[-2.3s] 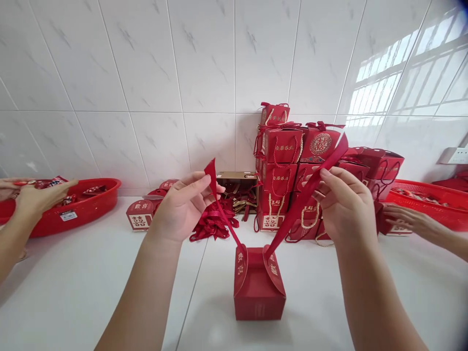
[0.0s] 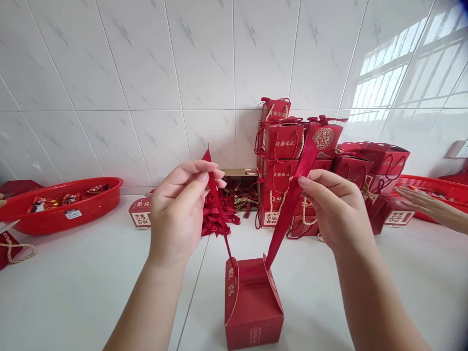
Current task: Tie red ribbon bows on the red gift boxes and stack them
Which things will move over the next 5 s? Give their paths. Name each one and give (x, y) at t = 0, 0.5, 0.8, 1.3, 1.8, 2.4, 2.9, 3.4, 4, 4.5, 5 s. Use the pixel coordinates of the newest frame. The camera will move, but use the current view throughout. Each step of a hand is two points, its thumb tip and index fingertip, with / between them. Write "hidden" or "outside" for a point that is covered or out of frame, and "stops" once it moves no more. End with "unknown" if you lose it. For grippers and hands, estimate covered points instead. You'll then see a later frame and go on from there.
red gift box with rounded flaps: (253, 305) (253, 305) (253, 305) (253, 305) (253, 305) (253, 305) (253, 305) (253, 305) (253, 305) (250, 328) (263, 332)
red satin bow ribbon: (287, 214) (282, 214) (281, 214) (282, 215) (278, 219) (260, 203) (258, 199) (251, 220) (247, 227) (256, 215) (257, 278)
left hand: (207, 174)/(216, 169) (210, 172)/(207, 152) (212, 169)/(201, 152) (212, 168)/(204, 156) (233, 178)/(228, 170) (261, 199)/(238, 168) (252, 205)/(251, 182) (245, 210)/(251, 191) (250, 211)/(254, 193) (237, 214)/(245, 189) (141, 283)/(158, 268)
right hand: (300, 179)/(300, 186) (292, 182)/(289, 188) (293, 183)/(289, 188) (292, 182)/(290, 188) (279, 187)/(273, 193) (260, 197)/(265, 219) (268, 189)/(270, 209) (265, 223)/(249, 231) (259, 229)/(258, 241) (276, 216)/(273, 229) (341, 266)/(337, 275)

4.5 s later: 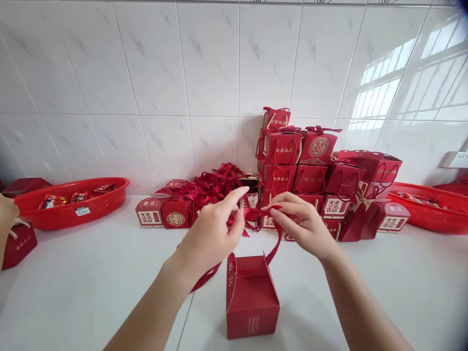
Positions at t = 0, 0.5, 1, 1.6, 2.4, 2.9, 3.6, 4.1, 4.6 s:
red gift box with rounded flaps: (252, 297) (261, 310) (266, 315) (267, 315) outside outside (268, 343) (261, 345) (255, 339)
red satin bow ribbon: (257, 214) (256, 270) (258, 268) (263, 282) (266, 293) (266, 295) (259, 293) (261, 299) (254, 299)
left hand: (241, 211)/(248, 190) (153, 272)/(167, 260) (243, 287)/(238, 277) (239, 282)/(220, 304) (256, 304)/(258, 322) (255, 312)/(271, 330) (240, 295)/(246, 301) (237, 301)/(232, 320) (226, 300)/(219, 311)
right hand: (275, 215)/(272, 226) (335, 264)/(332, 274) (281, 260)/(274, 255) (284, 275)/(305, 288) (268, 301)/(278, 314) (273, 313)/(280, 317) (283, 303)/(291, 309) (292, 302)/(298, 306) (296, 305)/(299, 310)

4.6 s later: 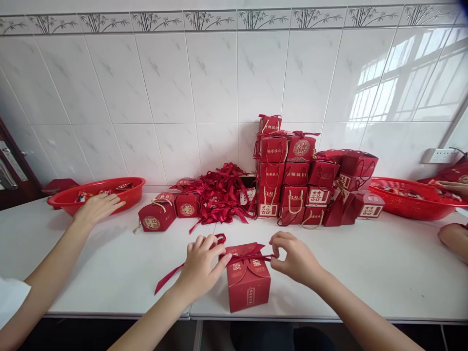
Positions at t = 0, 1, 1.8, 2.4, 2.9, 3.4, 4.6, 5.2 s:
red gift box with rounded flaps: (248, 279) (281, 190) (273, 127) (278, 124) stops
red satin bow ribbon: (248, 256) (290, 172) (277, 116) (280, 112) stops
long folded red ribbon: (179, 268) (179, 268) (179, 268) (179, 268) (180, 259) (195, 238) hidden hidden
bunch of red ribbons: (222, 197) (222, 197) (222, 197) (222, 197) (222, 197) (225, 199) (235, 237) (237, 217)
left hand: (228, 253)/(223, 262) (227, 227)/(227, 221) (230, 244)/(233, 231) (222, 232)/(227, 221) (217, 233)/(200, 222) (223, 227)/(225, 231) (243, 257)/(244, 260) (240, 216)/(231, 201)
right hand: (277, 259)/(278, 260) (275, 204)/(293, 174) (260, 124)/(277, 116) (249, 228)/(248, 212) (255, 237)/(253, 223) (253, 235)/(252, 221) (252, 230)/(249, 227) (252, 229)/(251, 219)

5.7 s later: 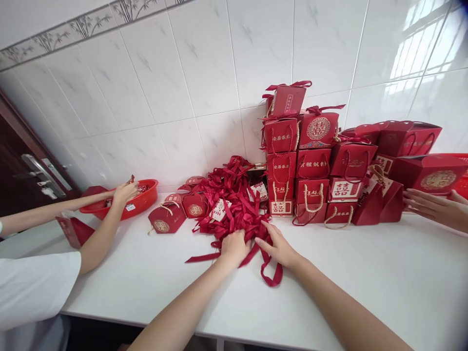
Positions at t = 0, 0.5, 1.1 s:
bunch of red ribbons: (240, 224) (243, 243) (260, 233)
left hand: (249, 238)/(245, 238) (255, 265)/(260, 247) (260, 241)/(252, 221)
right hand: (257, 239)/(259, 220) (243, 280)/(240, 236) (280, 239)/(284, 239)

